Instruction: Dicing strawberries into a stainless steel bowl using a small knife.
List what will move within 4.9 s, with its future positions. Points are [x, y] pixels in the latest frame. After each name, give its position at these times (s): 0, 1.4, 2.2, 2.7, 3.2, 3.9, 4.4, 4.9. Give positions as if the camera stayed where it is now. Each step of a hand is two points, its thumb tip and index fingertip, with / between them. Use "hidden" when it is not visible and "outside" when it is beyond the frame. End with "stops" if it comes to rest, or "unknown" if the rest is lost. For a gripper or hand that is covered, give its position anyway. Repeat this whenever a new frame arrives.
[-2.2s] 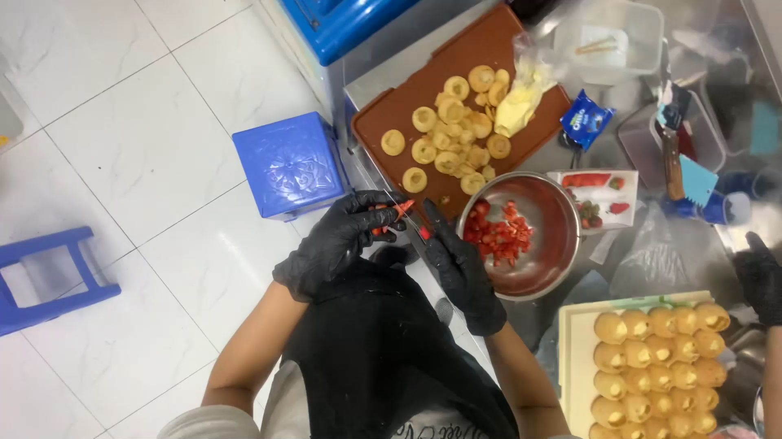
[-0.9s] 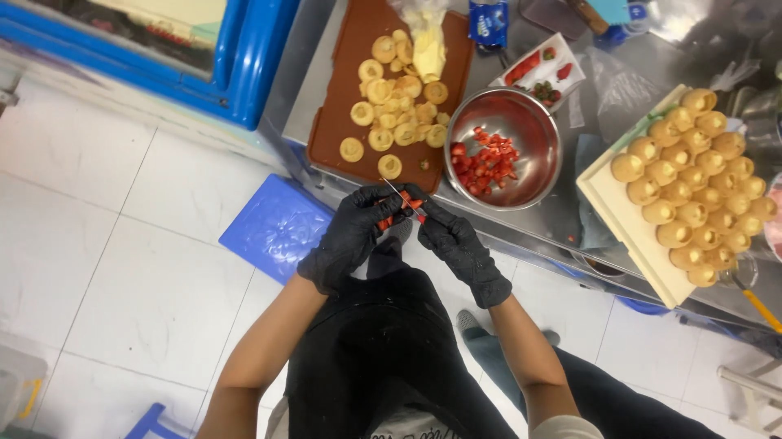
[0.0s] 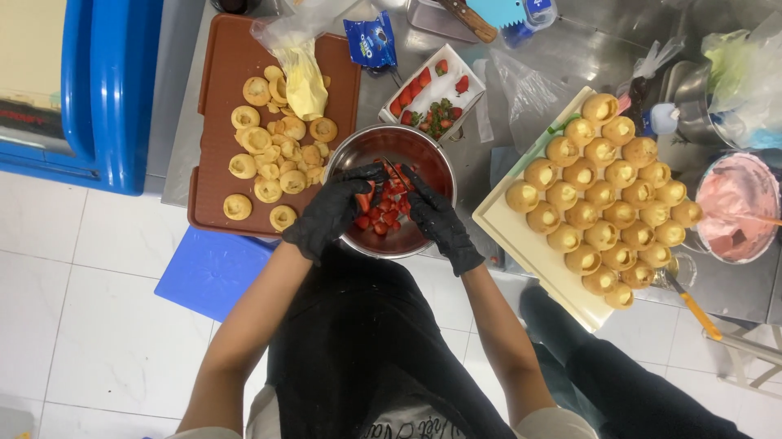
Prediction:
small red-handled knife: [401, 180] [364, 199] [377, 206] [380, 192] [420, 292] [336, 169] [338, 176] [342, 178]
hulled strawberry: [365, 198] [348, 198] [336, 186] [367, 194] [403, 283] [337, 168] [337, 167] [331, 160]
left hand: [367, 187]/[382, 173] [357, 194]/[366, 161] [329, 185]/[362, 138] [360, 205]/[374, 186] [396, 280]/[410, 283] [330, 163]/[344, 158] [327, 168]/[339, 156] [326, 164]/[337, 154]
right hand: [412, 202]/[407, 173] [377, 222]/[382, 183] [359, 218]/[369, 193] [371, 207]/[384, 191] [405, 301]/[422, 286] [341, 198]/[354, 165] [341, 204]/[357, 165] [347, 180]/[351, 159]

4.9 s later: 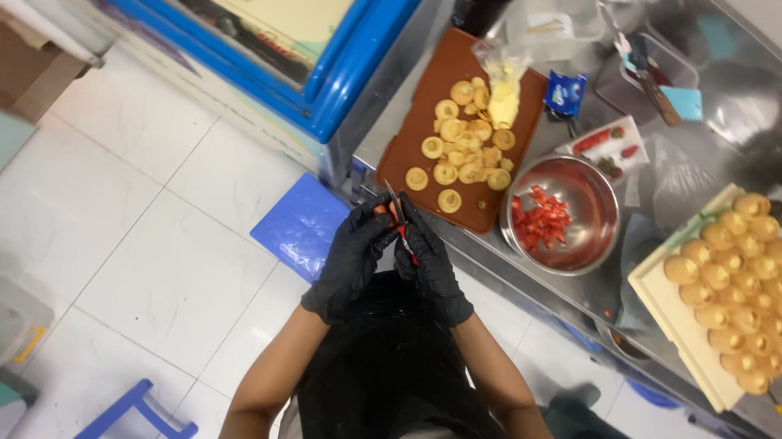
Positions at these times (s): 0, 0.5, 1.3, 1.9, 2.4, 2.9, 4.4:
small red-handled knife: [400, 224] [402, 227] [402, 226] [421, 218] [417, 226] [415, 223] [430, 217]
hulled strawberry: [386, 210] [388, 215] [382, 216] [384, 215] [409, 214] [407, 216] hidden
left hand: [383, 216]/[389, 200] [392, 222]/[388, 221] [391, 228]/[390, 205] [391, 221]/[390, 197] [404, 230]/[406, 214] [400, 229]/[403, 211] [393, 199]/[404, 186]
right hand: [407, 228]/[402, 201] [421, 243]/[413, 208] [414, 243]/[410, 204] [428, 236]/[427, 197] [432, 241]/[425, 205] [431, 241]/[422, 208] [439, 230]/[429, 205]

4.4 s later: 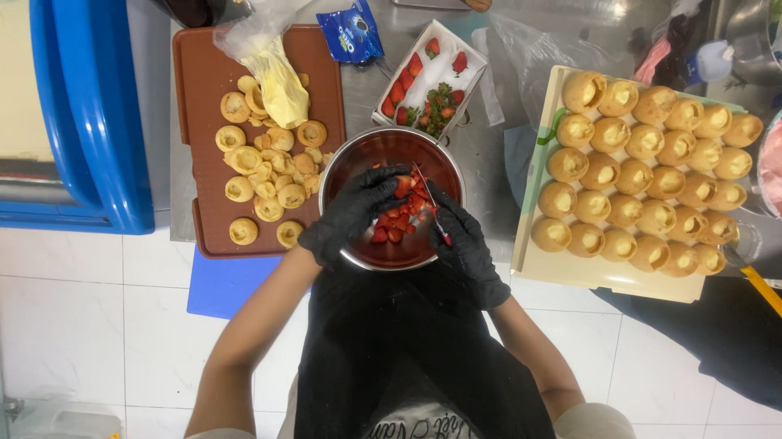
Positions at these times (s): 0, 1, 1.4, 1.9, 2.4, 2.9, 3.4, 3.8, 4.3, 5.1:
small red-handled knife: [431, 201] [414, 182] [416, 190] [422, 206] [417, 199] [410, 200] [423, 205] [424, 205] [418, 203] [414, 197]
hulled strawberry: [402, 184] [417, 180] [405, 178] [410, 190] [410, 185] [408, 190] [397, 197] [407, 195] [398, 191] [407, 201]
left hand: [394, 184]/[407, 170] [417, 197]/[413, 168] [388, 189]/[395, 169] [396, 199]/[403, 178] [406, 200]/[404, 172] [401, 199]/[405, 182] [388, 190]/[402, 184] [391, 198]/[402, 185] [399, 198]/[402, 182] [400, 206]/[410, 199]
right hand: [440, 214]/[431, 189] [430, 211]/[434, 165] [431, 211]/[424, 179] [437, 217]/[421, 194] [428, 224]/[430, 183] [426, 226]/[423, 183] [431, 217]/[421, 189] [435, 223]/[427, 195] [429, 228]/[427, 192] [425, 226]/[432, 181]

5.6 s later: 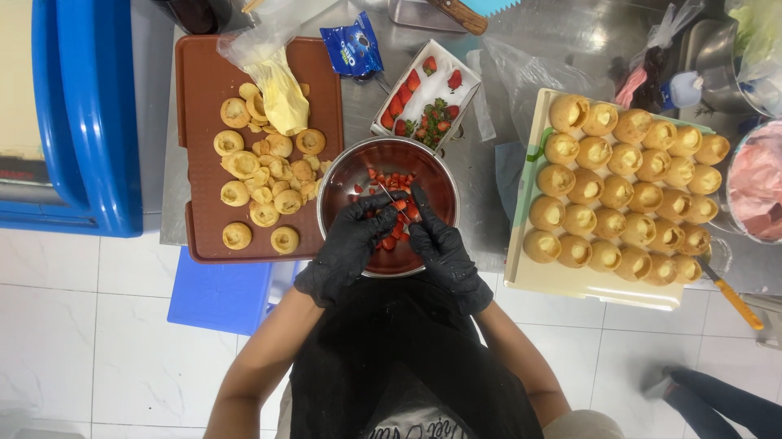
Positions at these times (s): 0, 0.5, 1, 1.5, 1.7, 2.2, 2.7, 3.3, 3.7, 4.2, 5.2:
small red-handled knife: [400, 210] [415, 202] [398, 217] [395, 214] [406, 214] [418, 210] [420, 205] [401, 218] [396, 209] [396, 195] [399, 197]
hulled strawberry: [398, 205] [377, 198] [373, 194] [404, 213] [378, 209] [372, 211] [364, 191] [392, 206] [401, 213] [403, 208] [400, 197]
left hand: [393, 214]/[402, 201] [375, 206]/[383, 186] [375, 207]/[380, 191] [394, 228]/[400, 224] [388, 215]/[392, 210] [394, 216]/[399, 214] [369, 204]/[369, 165] [389, 211]/[403, 199] [399, 224]/[409, 211] [398, 214]/[404, 203] [395, 206]/[394, 174]
right hand: [415, 234]/[416, 191] [422, 219]/[419, 186] [417, 235]/[408, 202] [413, 233]/[410, 191] [420, 229]/[416, 194] [425, 231]/[417, 197] [433, 220]/[426, 190] [419, 237]/[414, 199] [415, 230]/[411, 194] [414, 225]/[411, 198] [408, 226]/[413, 188]

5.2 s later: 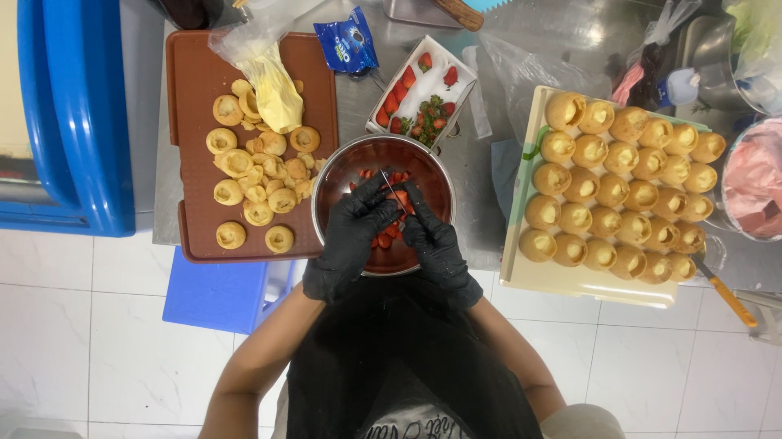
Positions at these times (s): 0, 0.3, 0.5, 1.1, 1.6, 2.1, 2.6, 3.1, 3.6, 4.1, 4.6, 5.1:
small red-handled knife: [397, 199] [397, 201] [406, 215] [398, 215] [405, 203] [395, 215] [400, 202] [434, 188] [437, 192] [422, 193] [414, 199] [410, 196]
hulled strawberry: [398, 199] [401, 204] [400, 209] [401, 213] [380, 199] [393, 206] hidden hidden hidden hidden hidden hidden
hulled strawberry: hidden hidden hidden hidden hidden hidden hidden hidden [388, 193] [415, 192] [412, 193] [411, 198]
left hand: [393, 208]/[392, 176] [390, 210]/[391, 184] [386, 208]/[398, 189] [388, 213]/[398, 200] [390, 212]/[393, 188] [391, 219]/[401, 209] [390, 209]/[390, 181] [387, 219]/[389, 207] [385, 197]/[396, 190] [412, 206]/[420, 183] [408, 206]/[411, 182] [400, 206]/[408, 183]
right hand: [407, 228]/[412, 190] [407, 229]/[410, 196] [409, 235]/[415, 203] [422, 241]/[411, 205] [424, 227]/[420, 193] [413, 235]/[406, 204] [415, 218]/[412, 186] [450, 210]/[439, 190] [452, 213]/[441, 197] [436, 220]/[430, 195] [424, 227]/[429, 198] [419, 224]/[430, 189]

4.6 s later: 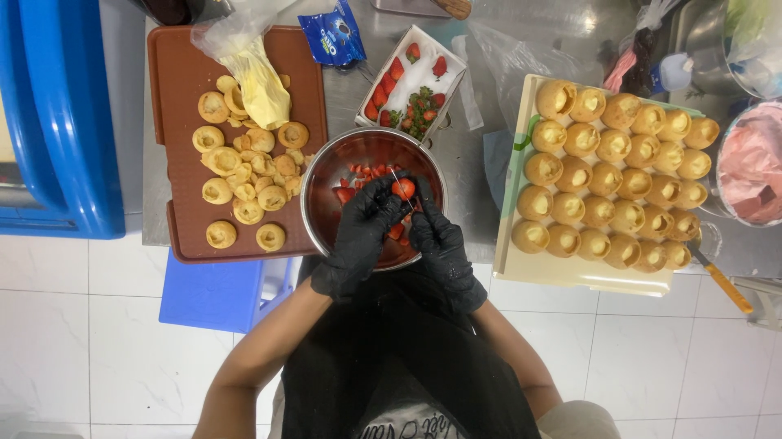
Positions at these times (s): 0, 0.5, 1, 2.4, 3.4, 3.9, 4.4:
small red-handled knife: [406, 195] [402, 192] [402, 216] [381, 197] [372, 212] [375, 212] [382, 205]
hulled strawberry: [403, 189] [403, 194] [395, 208] [377, 201] [376, 213] [354, 202] [364, 201]
left hand: [400, 203]/[401, 178] [391, 203]/[399, 180] [384, 214]/[398, 191] [369, 209]/[374, 181] [365, 224]/[379, 220] [366, 212]/[372, 208] [363, 208]/[376, 201]
right hand: [417, 223]/[421, 193] [412, 220]/[421, 184] [422, 222]/[408, 226] [387, 236]/[397, 201] [385, 240]/[384, 207] [390, 237]/[393, 199] [392, 232]/[394, 206]

